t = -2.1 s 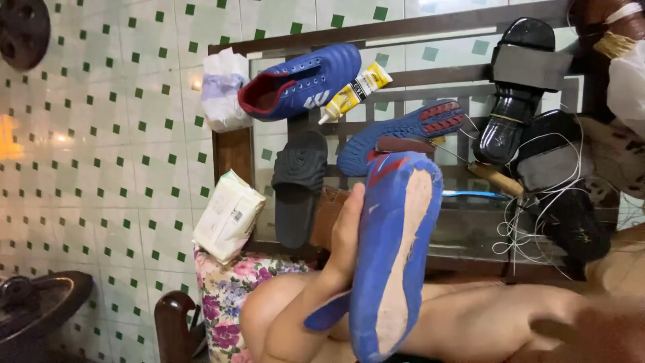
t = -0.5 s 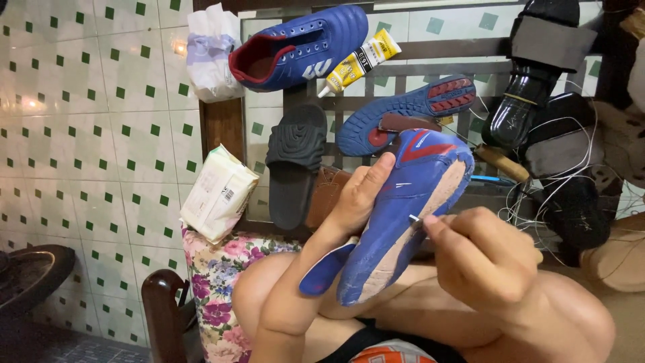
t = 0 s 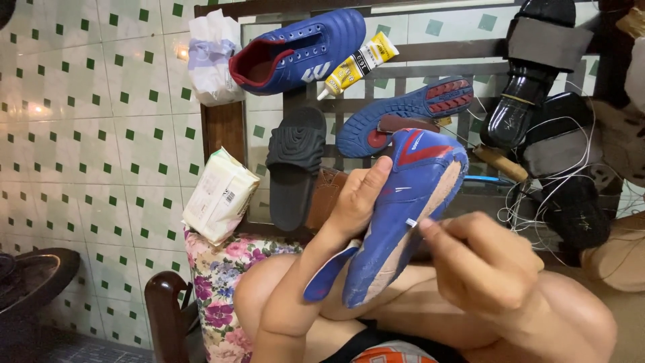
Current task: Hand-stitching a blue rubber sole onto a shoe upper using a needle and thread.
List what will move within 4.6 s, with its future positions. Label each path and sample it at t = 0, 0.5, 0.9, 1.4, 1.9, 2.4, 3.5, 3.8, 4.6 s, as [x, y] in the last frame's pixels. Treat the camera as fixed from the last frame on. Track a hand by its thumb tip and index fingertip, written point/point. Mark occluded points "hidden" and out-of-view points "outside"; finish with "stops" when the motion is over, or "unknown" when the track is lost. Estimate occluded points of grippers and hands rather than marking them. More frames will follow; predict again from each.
metal tool with pale wooden handle: [412, 223] [402, 234] [416, 219] [407, 230] [404, 235] [410, 229] [423, 219] [419, 223] [425, 216]
left hand: [386, 161]/[402, 194] [388, 162]/[405, 193] [387, 162]/[403, 193] [385, 165]/[402, 196] [388, 165]/[387, 205] [388, 165]/[386, 205] [386, 164]/[391, 204] [386, 165]/[389, 206] [393, 167]/[386, 208]
right hand: [434, 237]/[419, 228] [437, 238]/[416, 230] [434, 239]/[424, 226] [431, 236]/[419, 232] [428, 239]/[422, 229] [432, 232]/[425, 228] [444, 224]/[433, 221] [444, 230]/[432, 222] [452, 232]/[434, 220]

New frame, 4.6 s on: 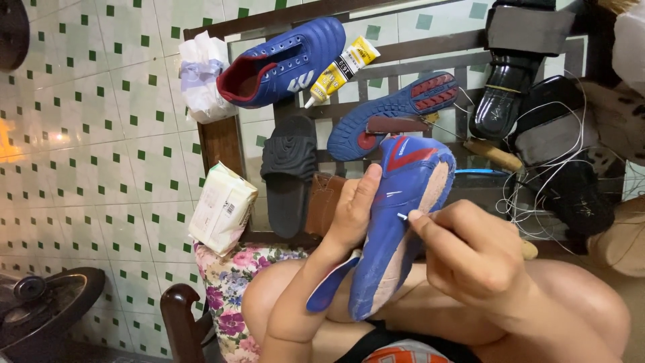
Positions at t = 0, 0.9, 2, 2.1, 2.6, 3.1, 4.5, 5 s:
metal tool with pale wooden handle: [404, 216] [394, 233] [407, 214] [393, 240] [411, 208] [410, 211] [414, 221] [412, 226]
left hand: [377, 169]/[374, 209] [374, 169]/[379, 208] [375, 169]/[371, 209] [377, 169]/[377, 210] [375, 169]/[378, 210] [355, 171]/[384, 193] [385, 199]/[408, 171] [385, 205]/[410, 176]
right hand: [432, 229]/[413, 219] [429, 230]/[409, 224] [431, 227]/[416, 219] [425, 245]/[407, 229] [428, 216]/[423, 214] [420, 218]/[418, 217] [449, 234]/[425, 220] [441, 247]/[426, 231]

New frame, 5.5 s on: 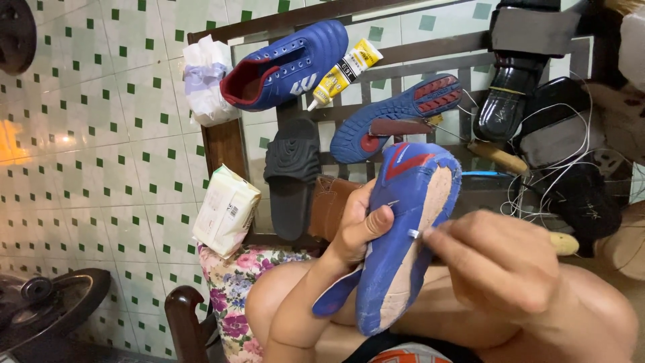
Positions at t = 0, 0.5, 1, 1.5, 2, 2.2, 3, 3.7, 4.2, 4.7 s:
metal tool with pale wooden handle: [415, 234] [413, 231] [413, 230] [419, 225] [410, 236] [407, 244] [409, 238] [412, 244] [413, 242] [411, 236]
right hand: [435, 262]/[426, 239] [424, 285]/[425, 238] [440, 250]/[424, 236] [450, 244]/[430, 230] [445, 250]/[429, 239] [435, 251]/[425, 242] [442, 250]/[429, 236] [443, 254]/[428, 239] [445, 250]/[429, 240] [447, 246]/[427, 235]

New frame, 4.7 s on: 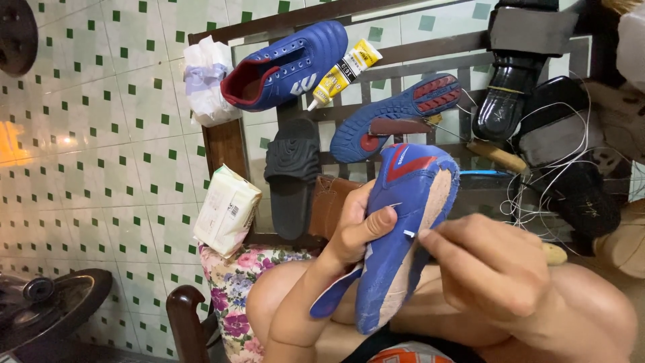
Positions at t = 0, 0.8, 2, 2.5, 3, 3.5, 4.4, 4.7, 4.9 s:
blue soleless shoe upper: [405, 234] [407, 233] [402, 228] [400, 228] [400, 227] [402, 227] [399, 223] [395, 223] [393, 221]
metal tool with pale wooden handle: [410, 234] [411, 226] [400, 247] [399, 237] [403, 227] [410, 220] [397, 234] [387, 246] [387, 248]
left hand: [392, 211]/[413, 184] [396, 210]/[415, 183] [386, 200]/[406, 180] [385, 204]/[406, 179] [386, 203]/[406, 177] [389, 204]/[408, 178] [383, 196]/[401, 175] [378, 196]/[396, 175] [374, 196]/[393, 174]
right hand: [445, 243]/[426, 232] [443, 238]/[427, 232] [432, 252]/[416, 240] [424, 247]/[419, 236] [428, 234]/[418, 233] [434, 234]/[420, 230] [431, 245]/[408, 239] [419, 246]/[406, 242] [416, 253]/[401, 248]

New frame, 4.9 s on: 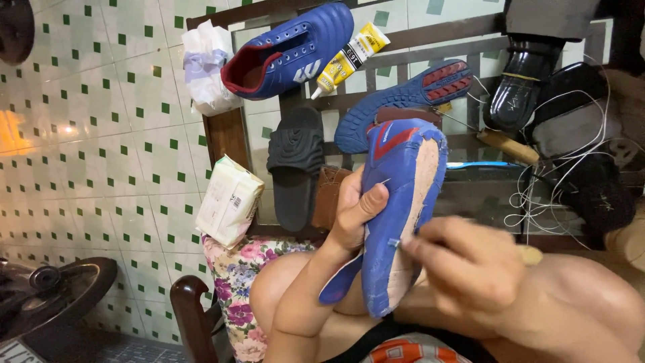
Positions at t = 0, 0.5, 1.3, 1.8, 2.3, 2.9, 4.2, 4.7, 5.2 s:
blue soleless shoe upper: [401, 214] [402, 214] [403, 213] [403, 215] [409, 219] [410, 221] [414, 226] stops
metal tool with pale wooden handle: [395, 243] [392, 246] [396, 237] [398, 236] [414, 220] [413, 219] [418, 228] [419, 224] [430, 205]
left hand: [382, 188]/[401, 165] [381, 188]/[401, 165] [383, 186]/[405, 163] [386, 188]/[406, 157] [391, 191]/[413, 162] [391, 189]/[417, 163] [396, 192]/[419, 175] [399, 195]/[424, 170] [400, 194]/[425, 177]
right hand: [426, 249]/[410, 243] [421, 258]/[407, 242] [426, 240]/[413, 236] [425, 247]/[411, 240] [440, 237]/[426, 224] [443, 222]/[431, 223] [456, 227]/[432, 223] [460, 226]/[436, 222] [464, 206]/[447, 209]

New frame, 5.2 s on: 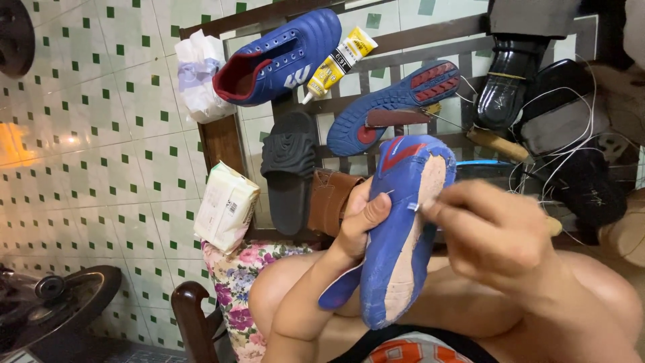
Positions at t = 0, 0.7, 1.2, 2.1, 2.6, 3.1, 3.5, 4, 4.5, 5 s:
blue soleless shoe upper: [404, 229] [406, 227] [404, 227] [406, 227] [403, 226] [404, 225] [402, 225] [399, 223] [394, 239] [406, 242]
metal tool with pale wooden handle: [413, 207] [415, 204] [403, 223] [412, 205] [397, 236] [393, 240] [409, 206] [401, 235] [412, 284] [393, 308]
left hand: [386, 197]/[412, 179] [385, 196]/[411, 176] [387, 194]/[411, 174] [388, 195]/[411, 177] [386, 193]/[409, 177] [387, 194]/[410, 176] [384, 193]/[410, 168] [379, 192]/[404, 178] [367, 208]/[401, 181] [377, 215]/[404, 189]
right hand: [446, 207]/[430, 210] [447, 205]/[431, 210] [437, 219]/[420, 219] [437, 216]/[425, 215] [422, 245]/[414, 227] [427, 240]/[408, 229] [433, 215]/[419, 213] [430, 234]/[414, 232] [425, 293]/[425, 291] [434, 312]/[412, 313]

